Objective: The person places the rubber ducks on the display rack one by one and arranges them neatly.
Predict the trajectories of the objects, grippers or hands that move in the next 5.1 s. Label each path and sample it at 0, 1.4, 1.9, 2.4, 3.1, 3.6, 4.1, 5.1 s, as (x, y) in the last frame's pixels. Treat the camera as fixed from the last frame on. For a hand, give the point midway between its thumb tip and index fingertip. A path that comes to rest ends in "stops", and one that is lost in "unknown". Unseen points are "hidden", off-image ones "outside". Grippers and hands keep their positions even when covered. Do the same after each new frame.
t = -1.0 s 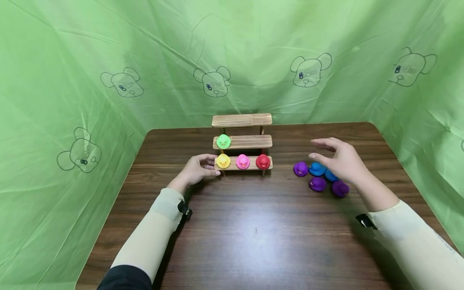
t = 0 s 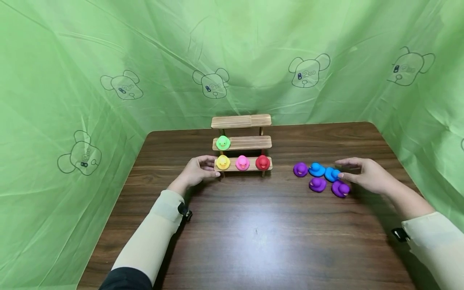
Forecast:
blue rubber duck: (332, 174) (337, 170) (330, 160) (314, 151) (296, 144) (284, 138) (271, 135) (249, 139)
right hand: (338, 170) (338, 169) (331, 160) (315, 150) (297, 142) (285, 137) (271, 133) (247, 137)

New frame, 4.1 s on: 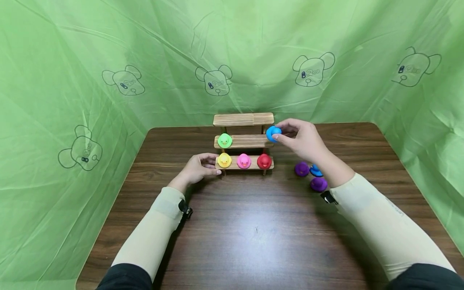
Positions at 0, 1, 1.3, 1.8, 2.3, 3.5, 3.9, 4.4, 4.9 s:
blue rubber duck: (274, 134) (251, 138) (247, 139) stops
right hand: (274, 132) (249, 136) (245, 137) (242, 137) (242, 138) (267, 135) (286, 139) (312, 148) (330, 162)

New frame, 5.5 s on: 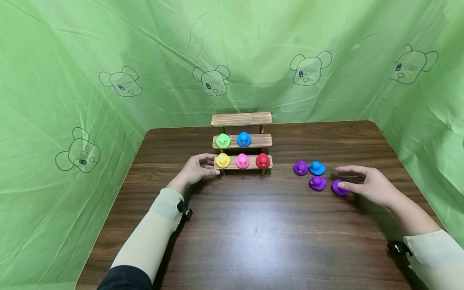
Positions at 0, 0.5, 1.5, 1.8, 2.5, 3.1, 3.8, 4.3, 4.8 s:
purple rubber duck: (340, 188) (340, 188) (340, 186) (339, 180) (327, 164) (308, 155) (290, 142) (278, 136) (272, 134)
right hand: (338, 178) (338, 187) (340, 185) (340, 178) (327, 163) (308, 154) (289, 141) (277, 134) (270, 132)

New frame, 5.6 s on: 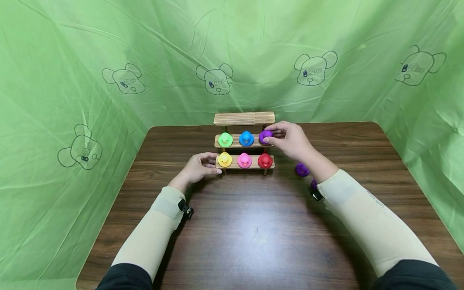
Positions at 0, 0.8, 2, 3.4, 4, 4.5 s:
purple rubber duck: (302, 169) (302, 169) (302, 169) (304, 169) (304, 170) (302, 151)
right hand: (264, 135) (263, 138) (281, 137) (302, 168) (302, 169) (300, 151)

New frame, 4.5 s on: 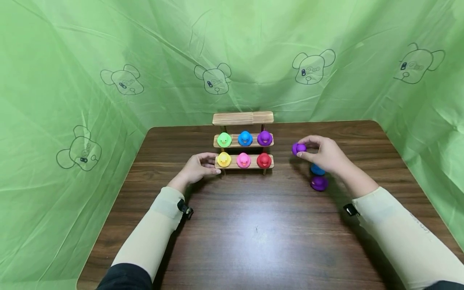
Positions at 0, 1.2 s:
purple rubber duck: (299, 149) (254, 118)
right hand: (298, 149) (254, 116)

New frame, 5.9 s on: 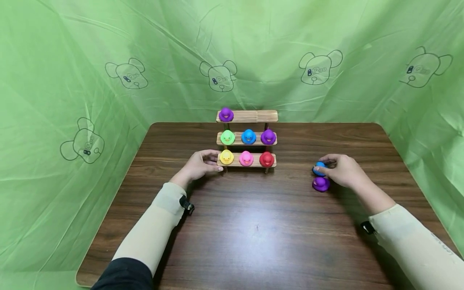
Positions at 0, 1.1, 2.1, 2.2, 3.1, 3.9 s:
blue rubber duck: (320, 168) (319, 169) (313, 142) (312, 138) (286, 117) (263, 112)
right hand: (317, 165) (317, 167) (313, 139) (311, 136) (287, 112) (262, 107)

